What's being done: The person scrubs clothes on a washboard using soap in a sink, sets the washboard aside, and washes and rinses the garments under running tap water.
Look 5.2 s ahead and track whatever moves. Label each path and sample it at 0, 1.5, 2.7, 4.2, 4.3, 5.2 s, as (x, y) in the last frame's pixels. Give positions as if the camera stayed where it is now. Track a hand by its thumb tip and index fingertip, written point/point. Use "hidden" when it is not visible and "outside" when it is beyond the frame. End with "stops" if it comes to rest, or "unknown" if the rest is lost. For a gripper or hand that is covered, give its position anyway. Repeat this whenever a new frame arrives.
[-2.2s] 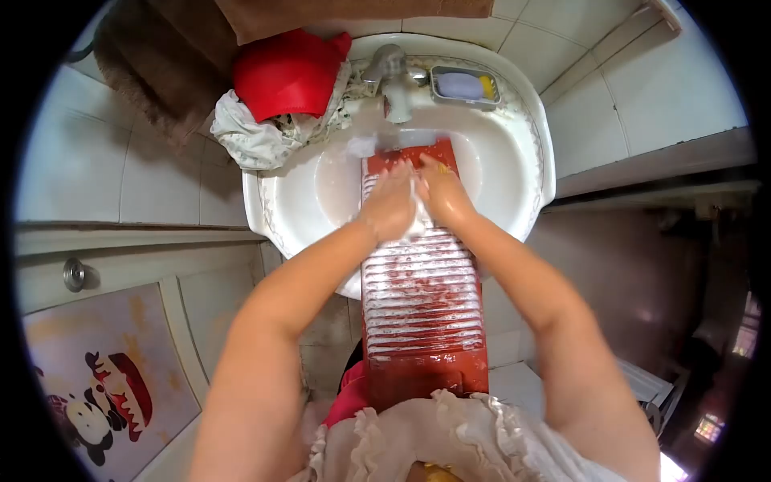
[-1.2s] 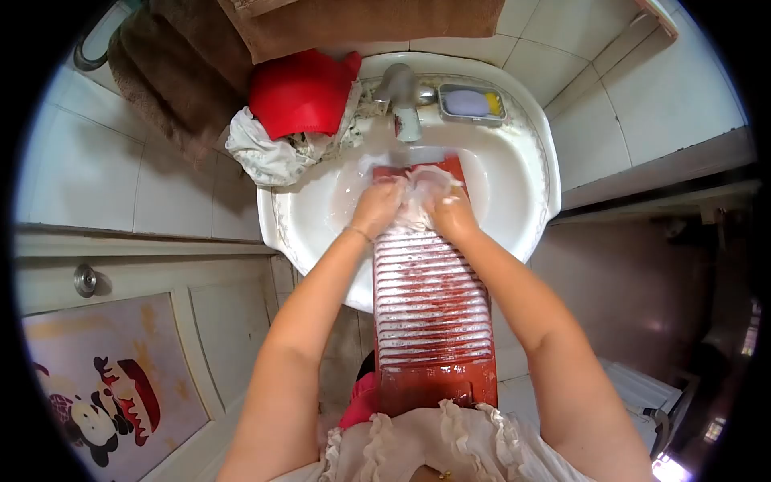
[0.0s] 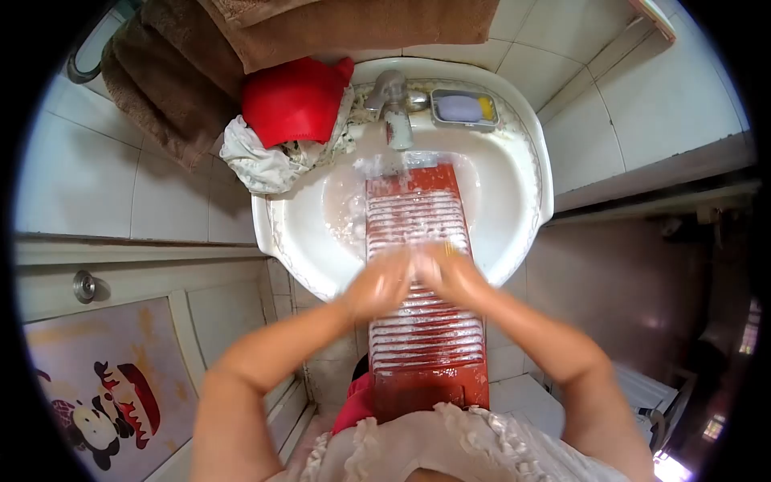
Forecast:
small cream-white garment: (416, 268) (425, 292) (420, 245) (427, 308) (435, 306) (487, 313)
left hand: (408, 275)/(419, 254) (411, 298)/(424, 273) (408, 248)/(417, 222) (408, 301)/(407, 258) (421, 303)/(420, 263) (494, 291)/(478, 283)
right hand: (421, 272)/(419, 250) (425, 301)/(424, 281) (420, 232)/(425, 226) (467, 275)/(436, 268) (468, 276)/(444, 263) (479, 267)/(451, 280)

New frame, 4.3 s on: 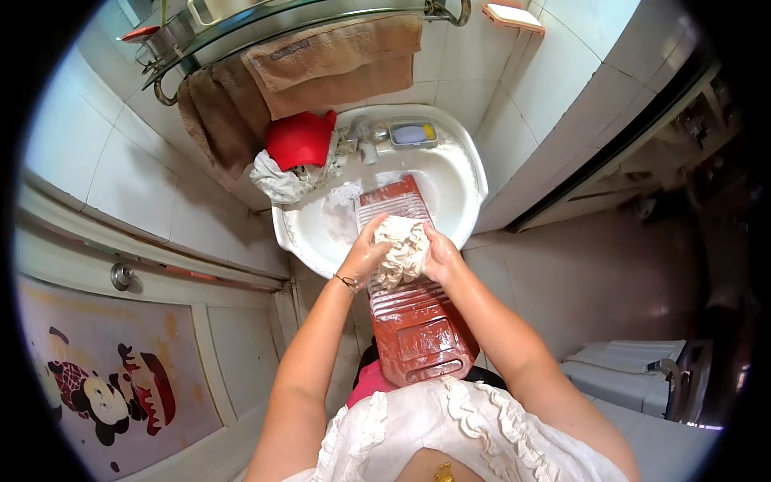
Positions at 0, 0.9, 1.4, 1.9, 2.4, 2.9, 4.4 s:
small cream-white garment: (401, 249) (431, 237) (419, 251) (431, 242) (417, 225) (421, 268) (418, 256)
left hand: (389, 241)/(387, 222) (427, 215)/(421, 220) (403, 211)/(393, 208) (398, 233)/(398, 212) (382, 209)/(385, 204) (405, 237)/(410, 236) (414, 212)/(410, 223)
right hand: (420, 226)/(404, 223) (417, 206)/(402, 217) (426, 210)/(408, 229) (434, 215)/(422, 212) (446, 192)/(431, 199) (409, 203)/(398, 213) (415, 212)/(401, 222)

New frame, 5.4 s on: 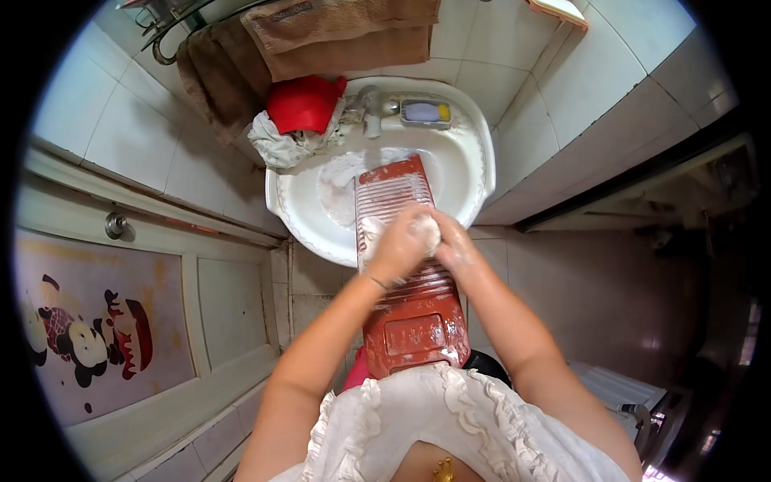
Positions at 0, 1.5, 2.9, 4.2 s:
small cream-white garment: (410, 234) (403, 205) (402, 241) (384, 200)
left hand: (424, 234)/(426, 221) (393, 214)/(389, 195) (399, 259)/(400, 234) (386, 215)/(385, 196)
right hand: (430, 207)/(420, 211) (411, 206)/(414, 203) (407, 242)/(403, 232) (394, 206)/(391, 197)

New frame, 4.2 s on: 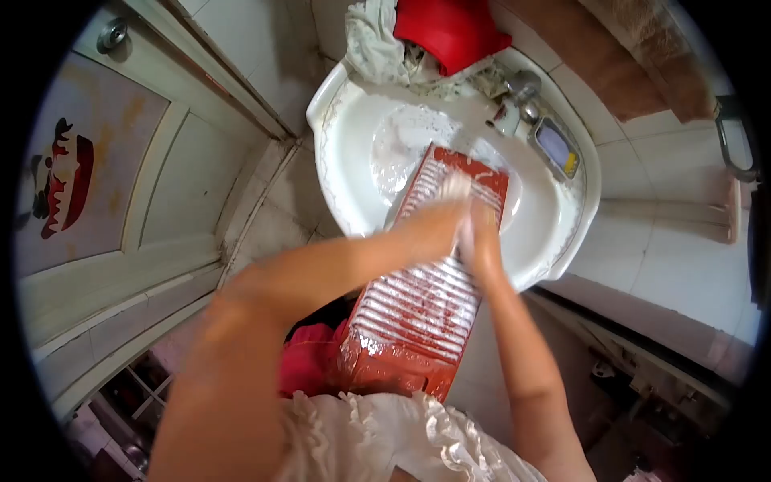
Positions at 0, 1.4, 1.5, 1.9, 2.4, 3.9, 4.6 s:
small cream-white garment: (459, 211) (453, 194) (455, 204) (465, 192) (466, 192) (465, 214) (469, 236)
left hand: (451, 233)/(465, 210) (468, 164)/(467, 171) (460, 194)/(456, 187) (462, 191)/(461, 170) (455, 200)/(464, 177) (456, 222)/(465, 206) (471, 251)/(471, 218)
right hand: (463, 225)/(465, 210) (462, 197)/(472, 183) (458, 213)/(465, 199) (468, 187)/(472, 174) (475, 181)/(476, 179) (468, 218)/(466, 212) (474, 244)/(477, 228)

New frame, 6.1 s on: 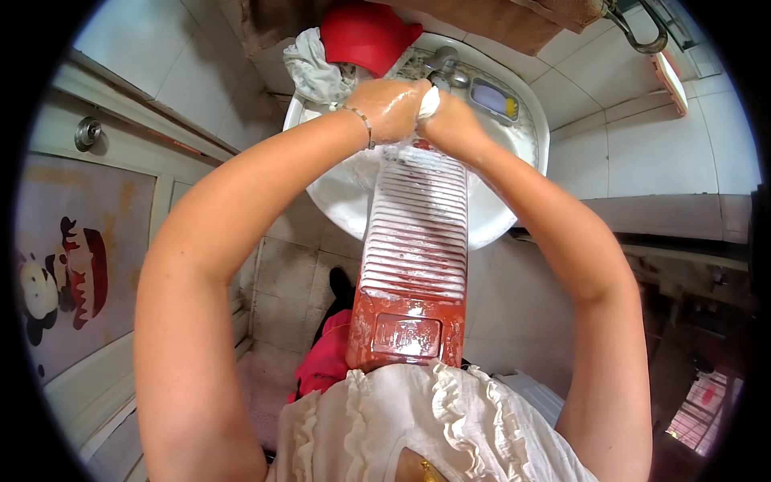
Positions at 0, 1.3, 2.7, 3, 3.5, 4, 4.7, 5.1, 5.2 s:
small cream-white garment: (428, 105) (434, 213) (480, 127) (438, 188) stops
left hand: (408, 120)/(414, 100) (399, 174)/(397, 158) (421, 138)/(425, 124) (406, 205)/(409, 190) (355, 131)/(360, 130) (369, 130)/(373, 130) (371, 121)/(376, 124) (445, 161)/(446, 164) (373, 126)/(376, 124)
right hand: (412, 118)/(413, 108) (473, 211)/(462, 192) (531, 200)/(515, 194) (463, 188)/(469, 170) (429, 176)/(436, 158) (426, 170)/(432, 152) (426, 167)/(433, 149) (423, 180)/(424, 158) (425, 168)/(433, 150)

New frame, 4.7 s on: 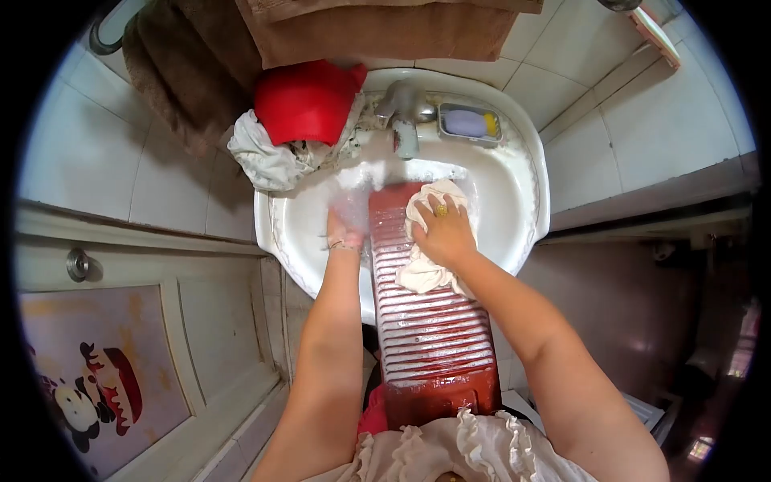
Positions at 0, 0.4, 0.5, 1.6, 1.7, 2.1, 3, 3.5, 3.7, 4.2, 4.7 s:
small cream-white garment: (434, 241) (436, 243) (436, 242) (435, 266) (421, 228) (427, 238) (439, 303) (438, 298) (422, 217) (423, 225) (429, 224)
left hand: (346, 191)/(353, 190) (434, 219)/(438, 220) (350, 195)/(353, 190) (422, 267)/(429, 243) (416, 230)/(416, 211) (436, 263)/(438, 246) (427, 299)/(435, 270) (424, 290)/(437, 267) (417, 216)/(416, 198) (419, 225)/(421, 209) (424, 224)/(424, 211)
right hand: (418, 227)/(421, 202) (419, 241)/(414, 215) (417, 228)/(421, 203) (443, 259)/(439, 236) (433, 230)/(430, 210) (433, 257)/(426, 235) (441, 296)/(432, 276) (450, 288)/(432, 269) (426, 216)/(420, 208) stops

